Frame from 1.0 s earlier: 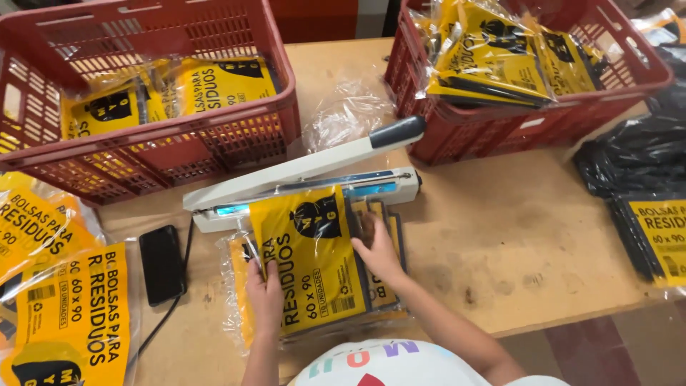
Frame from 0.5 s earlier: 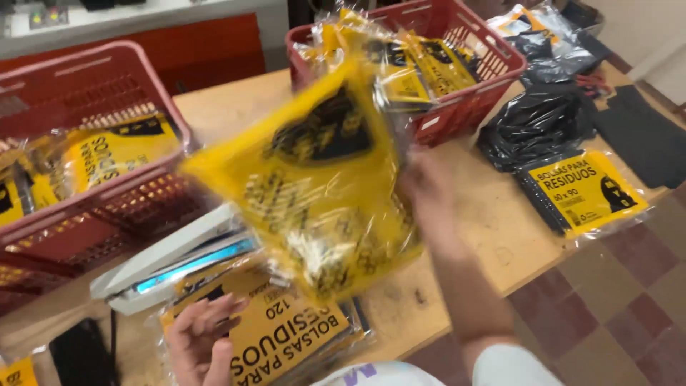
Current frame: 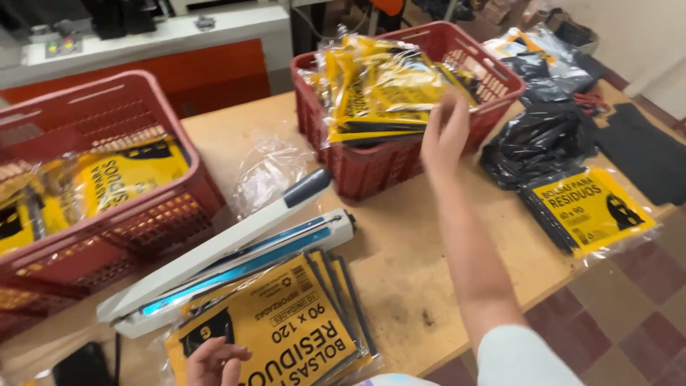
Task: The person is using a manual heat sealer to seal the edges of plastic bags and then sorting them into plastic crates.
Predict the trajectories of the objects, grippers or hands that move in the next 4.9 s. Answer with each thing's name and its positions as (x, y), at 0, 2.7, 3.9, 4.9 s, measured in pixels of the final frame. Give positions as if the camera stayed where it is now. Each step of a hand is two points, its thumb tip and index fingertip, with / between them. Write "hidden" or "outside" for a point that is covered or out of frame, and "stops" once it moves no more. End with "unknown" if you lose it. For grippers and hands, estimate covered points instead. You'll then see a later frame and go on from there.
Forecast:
yellow pack of garbage bags: hidden outside (275, 359) (271, 355)
left hand: (234, 358)/(225, 342) outside/(6, 96) outside (193, 315)/(196, 320)
right hand: (439, 107)/(443, 94) (272, 326)/(272, 330) (301, 326)/(309, 307) (294, 254)/(292, 253)

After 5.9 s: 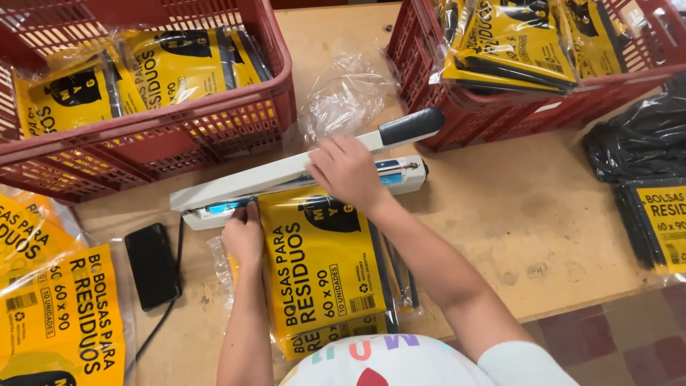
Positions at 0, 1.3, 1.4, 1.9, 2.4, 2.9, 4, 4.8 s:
yellow pack of garbage bags: (324, 262) (335, 253) (333, 253) (327, 256) (328, 251) (375, 176) (511, 23) (511, 23)
yellow pack of garbage bags: hidden hidden hidden hidden hidden (357, 297) (321, 280) (321, 252)
left hand: (255, 203)/(256, 211) (284, 233)/(273, 235) (294, 237)/(276, 240) (305, 250)/(288, 250) (297, 248)/(291, 255) (320, 276)/(309, 250) (267, 256)/(252, 256) (255, 214)/(255, 218)
right hand: (306, 161)/(315, 157) (305, 164)/(327, 163) (304, 163)/(327, 163) (309, 161)/(329, 163) (360, 212)/(370, 192) (475, 195)/(488, 177) (367, 219)/(367, 217) (347, 175)/(354, 178)

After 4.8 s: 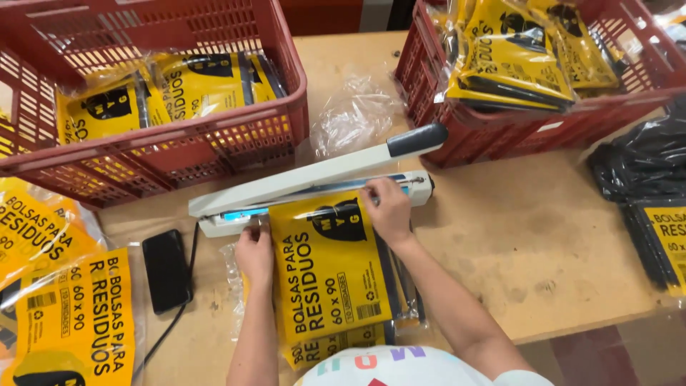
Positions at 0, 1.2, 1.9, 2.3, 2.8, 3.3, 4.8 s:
yellow pack of garbage bags: (330, 263) (331, 265) (330, 264) (335, 260) (339, 256) hidden (575, 47)
yellow pack of garbage bags: (338, 345) (338, 345) (338, 345) (338, 345) (338, 345) (338, 345) (326, 265)
white heat sealer with lever: (319, 174) (313, 178) (316, 189) (317, 172) stops
left hand: (268, 225)/(267, 229) (299, 239)/(287, 246) (308, 253)/(294, 261) (301, 259)/(295, 272) (320, 287)/(317, 289) (292, 271)/(280, 265) (265, 225)/(269, 224)
right hand: (358, 188)/(365, 191) (328, 172)/(341, 178) (337, 167)/(342, 174) (363, 215)/(361, 192) (409, 257)/(407, 246) unknown

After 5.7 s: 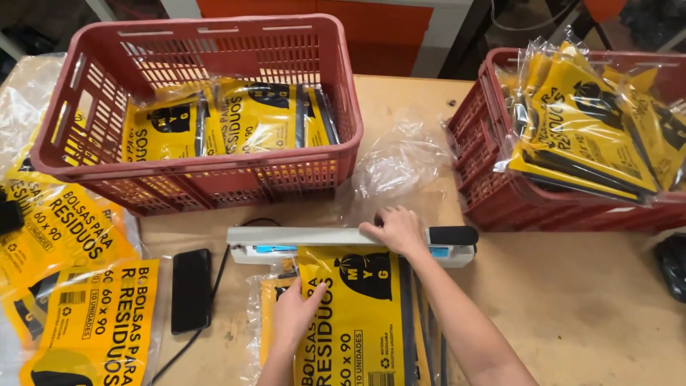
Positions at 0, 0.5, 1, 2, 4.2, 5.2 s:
yellow pack of garbage bags: (352, 320) (351, 318) (352, 314) (669, 106) hidden hidden
bunch of yellow garbage bag packs: (163, 129) (163, 129) (163, 129) (163, 129) (59, 54) (359, 353)
left hand: (327, 285)/(300, 276) (331, 291)/(316, 295) (315, 293)/(315, 308) (317, 355)/(318, 325) (272, 311)/(267, 316) (213, 288)/(172, 284)
right hand: (360, 222)/(381, 228) (360, 220)/(379, 226) (379, 235)/(376, 228) outside (86, 43)/(89, 29) (383, 345)/(388, 338)

